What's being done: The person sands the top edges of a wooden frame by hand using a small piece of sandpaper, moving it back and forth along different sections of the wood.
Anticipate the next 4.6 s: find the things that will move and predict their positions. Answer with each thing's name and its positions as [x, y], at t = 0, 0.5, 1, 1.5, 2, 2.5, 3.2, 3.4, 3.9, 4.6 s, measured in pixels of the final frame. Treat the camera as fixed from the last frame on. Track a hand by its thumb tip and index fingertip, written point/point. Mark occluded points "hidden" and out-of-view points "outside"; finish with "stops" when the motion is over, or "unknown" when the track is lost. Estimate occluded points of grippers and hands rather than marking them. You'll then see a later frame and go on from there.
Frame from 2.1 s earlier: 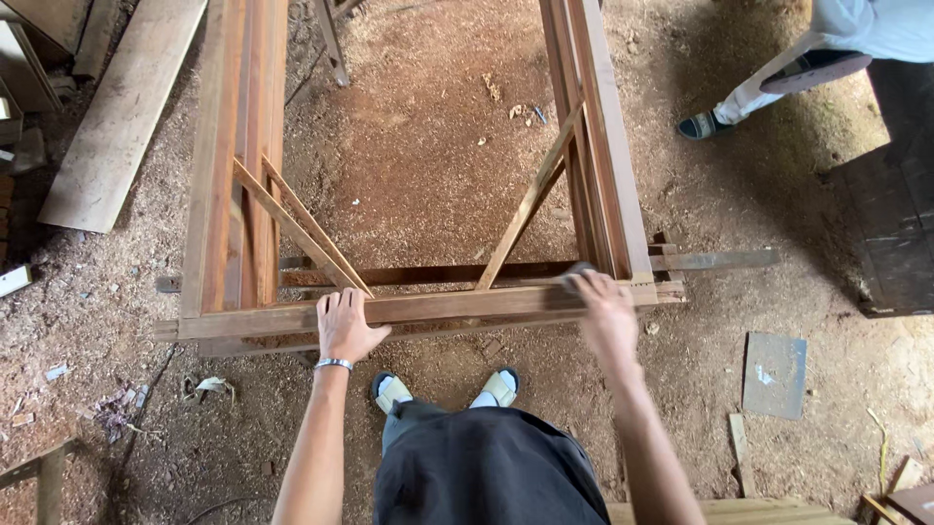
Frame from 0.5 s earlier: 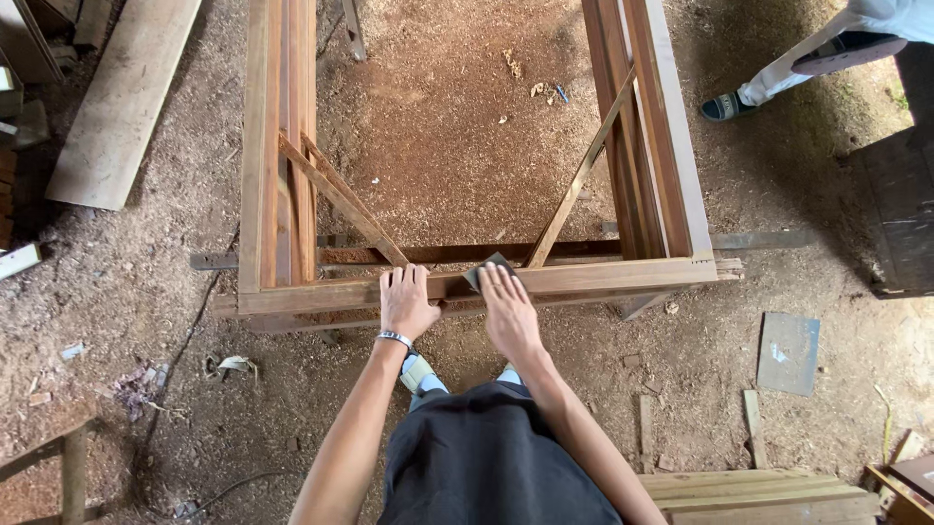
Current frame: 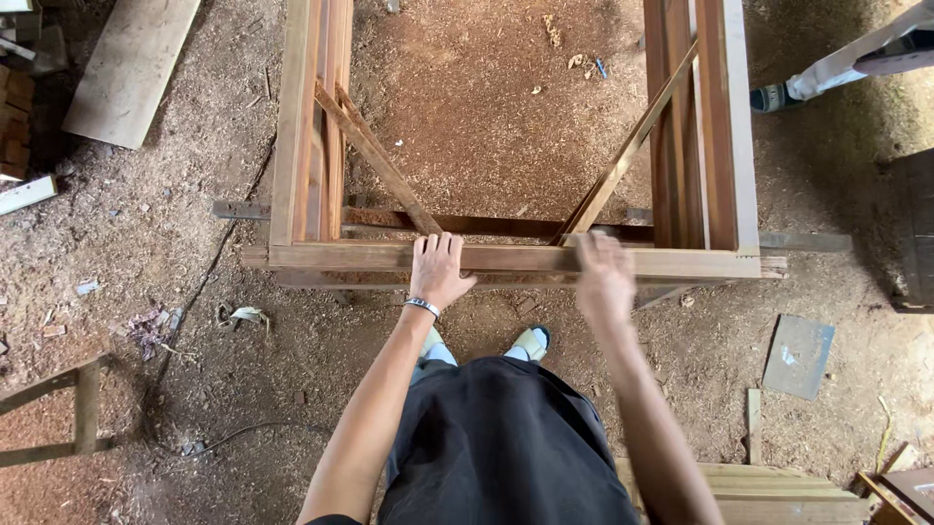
small dark sandpaper piece: [591, 244] [644, 255] [639, 254] [606, 238] [563, 237] [607, 259] [748, 242] [719, 243] [719, 247] [683, 251]
left hand: [473, 278]/[457, 241] [469, 273]/[458, 237] [468, 268]/[457, 235] [470, 263]/[458, 228] [462, 269]/[448, 230] [469, 264]/[444, 226] [533, 291]/[521, 233] stops
right hand: [604, 271]/[584, 232] [633, 294]/[635, 246] [623, 287]/[637, 242] [615, 270]/[603, 237] [594, 276]/[553, 243] [629, 291]/[608, 252] [722, 265]/[729, 237] [713, 273]/[726, 240] [712, 271]/[717, 240] [686, 276]/[658, 245]

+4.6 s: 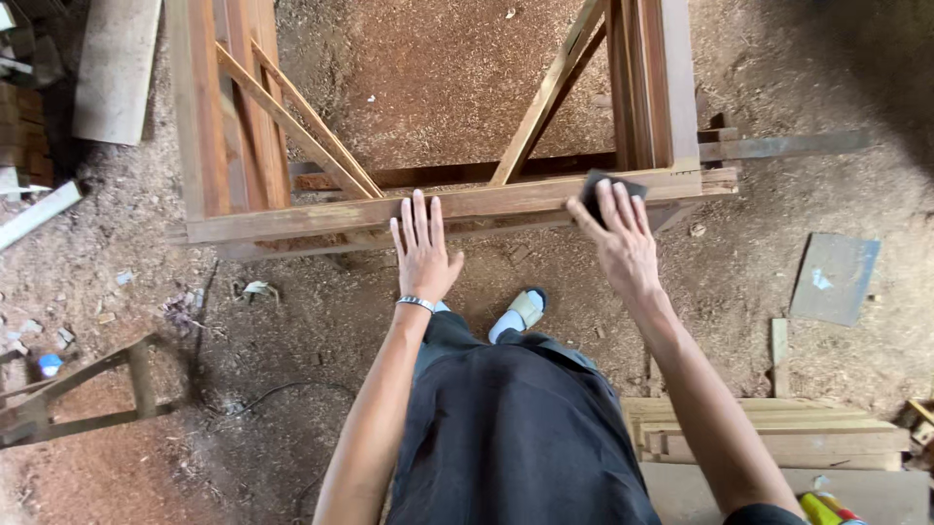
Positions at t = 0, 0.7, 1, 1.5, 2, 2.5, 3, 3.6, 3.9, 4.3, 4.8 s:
small dark sandpaper piece: [611, 197] [624, 190] [593, 183] [465, 215] [457, 201] [440, 201] [450, 208] [494, 195] [379, 205] [443, 198] [409, 230]
left hand: [459, 255]/[430, 198] [451, 259]/[432, 201] [410, 256]/[392, 199] [340, 256]/[319, 204] [328, 241]/[320, 195] [324, 236]/[314, 192] [322, 238]/[312, 197] [326, 241]/[316, 197] [325, 243]/[314, 194] [306, 229]/[295, 189] outside
right hand: [619, 224]/[582, 194] [608, 210]/[597, 182] [594, 209]/[567, 178] [482, 231]/[455, 203] [446, 223]/[443, 186] [445, 231]/[441, 191] [457, 232]/[440, 198] [485, 233]/[488, 185] [384, 231]/[373, 201] [452, 229]/[438, 187] [429, 246]/[404, 220]

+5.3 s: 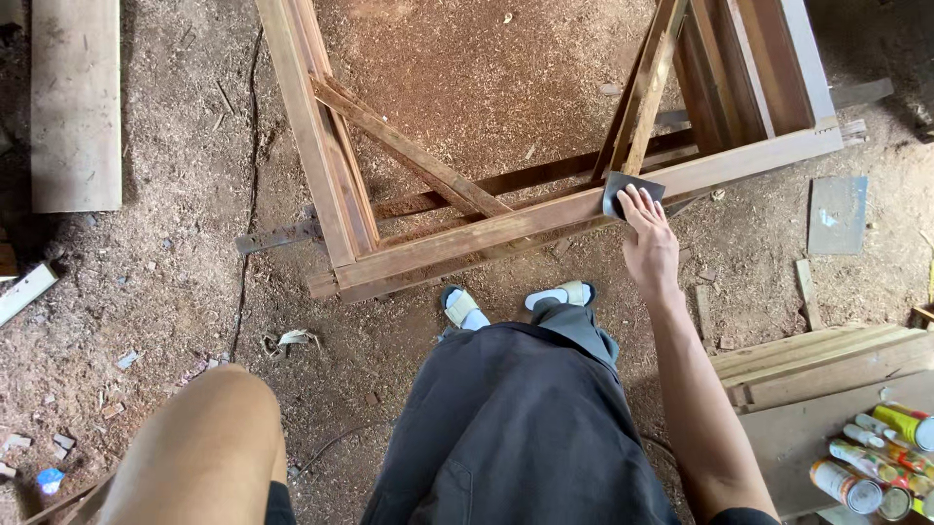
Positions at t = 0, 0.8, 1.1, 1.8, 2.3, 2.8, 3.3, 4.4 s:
small dark sandpaper piece: [632, 197] [624, 198] [634, 179] [537, 243] [530, 241] [536, 233] [567, 227] [604, 214]
left hand: [217, 332]/[180, 284] [157, 366]/[98, 312] [192, 352]/[139, 302] [353, 296]/[317, 256] [449, 289]/[418, 250] [455, 292]/[421, 263] [453, 293]/[418, 266] [448, 295]/[413, 269]
right hand: [630, 222]/[616, 194] [628, 229]/[616, 194] [634, 207]/[627, 169] [540, 270]/[528, 239] [545, 258]/[528, 226] [549, 236]/[530, 223] [571, 228]/[554, 219] [604, 211]/[587, 212]

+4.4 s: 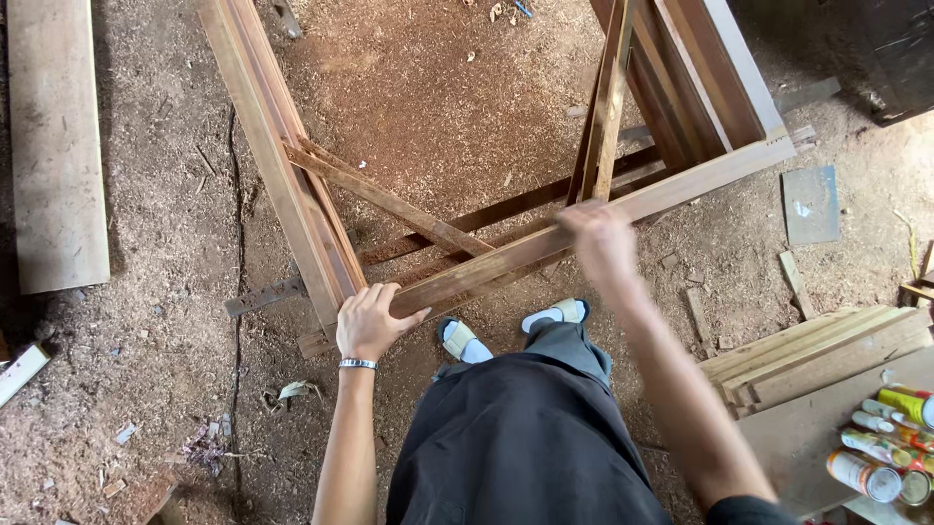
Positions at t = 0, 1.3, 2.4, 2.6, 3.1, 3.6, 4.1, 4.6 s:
small dark sandpaper piece: [576, 219] [441, 289] [405, 300] [426, 290] [467, 285] [577, 198] [438, 264] [389, 297]
left hand: [430, 311]/[394, 289] [429, 324]/[394, 299] [301, 332]/[311, 334] [300, 329]/[298, 327] [329, 309]/[325, 304] [352, 304]/[351, 304] [323, 299]/[331, 311] [336, 308]/[340, 330]
right hand: [576, 216]/[560, 218] [458, 278]/[438, 278] [423, 310]/[388, 303] [447, 298]/[418, 292] [482, 305]/[455, 294] [586, 201]/[566, 199] [459, 269]/[443, 266] [393, 308]/[373, 298]

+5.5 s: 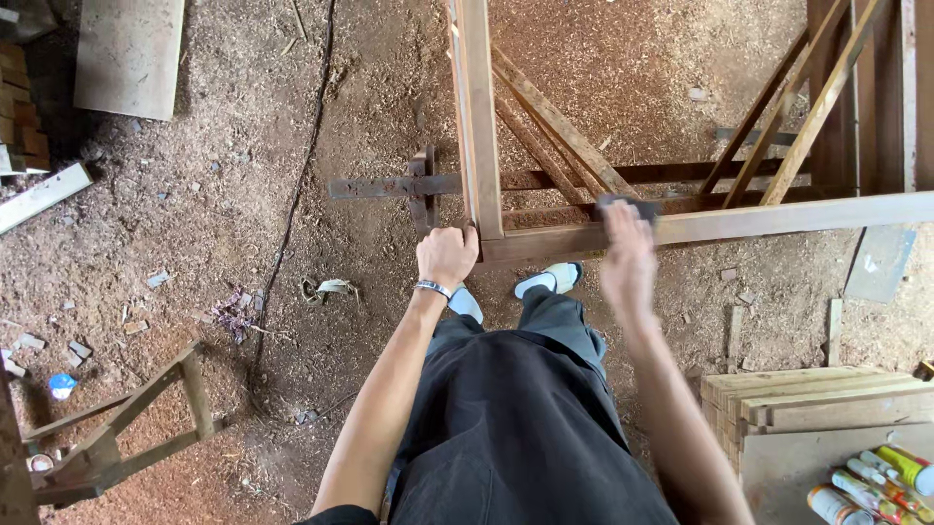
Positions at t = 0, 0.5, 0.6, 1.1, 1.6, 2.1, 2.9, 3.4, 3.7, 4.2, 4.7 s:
small dark sandpaper piece: [626, 213] [683, 230] [622, 224] [652, 227] [592, 244] [555, 243] [726, 225] [709, 214] [656, 216] [746, 212] [744, 198]
left hand: [471, 226]/[462, 249] [478, 226]/[466, 245] [476, 222]/[465, 240] [464, 219]/[456, 238] [478, 219]/[471, 238] [480, 220]/[472, 238] [486, 203]/[472, 222] [481, 204]/[468, 229] [478, 204]/[467, 222] [452, 194]/[443, 216] [491, 184]/[455, 175]
right hand: [615, 239]/[607, 205] [650, 244]/[654, 221] [612, 253]/[597, 220] [633, 251]/[644, 217] [572, 263]/[562, 243] [550, 274]/[533, 257] [703, 252]/[700, 213] [687, 227]/[688, 200] [629, 245]/[631, 208] [717, 240]/[726, 201] [714, 216]/[740, 179]

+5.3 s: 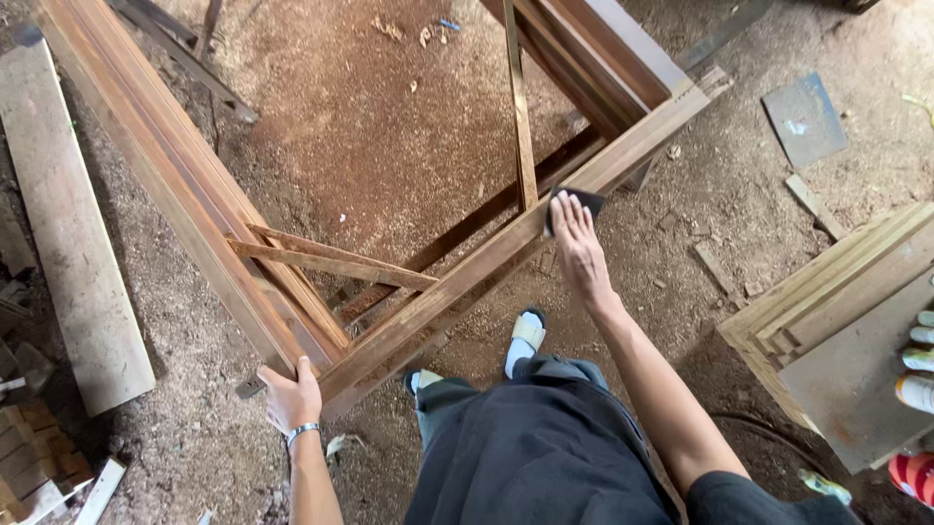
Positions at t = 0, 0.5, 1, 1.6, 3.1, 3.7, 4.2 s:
small dark sandpaper piece: [575, 210] [580, 200] [555, 212] [586, 185] [612, 168] [648, 146] [679, 129]
left hand: [302, 360]/[273, 372] [300, 361]/[270, 373] [302, 360]/[270, 372] [302, 349]/[268, 359] [445, 275]/[429, 269] [457, 248]/[459, 261] [457, 245]/[461, 260]
right hand: [560, 227]/[539, 205] [572, 209]/[554, 191] [548, 222]/[533, 213] [580, 204]/[560, 183] [637, 177]/[609, 154] [657, 164]/[633, 156] [686, 154]/[661, 134]

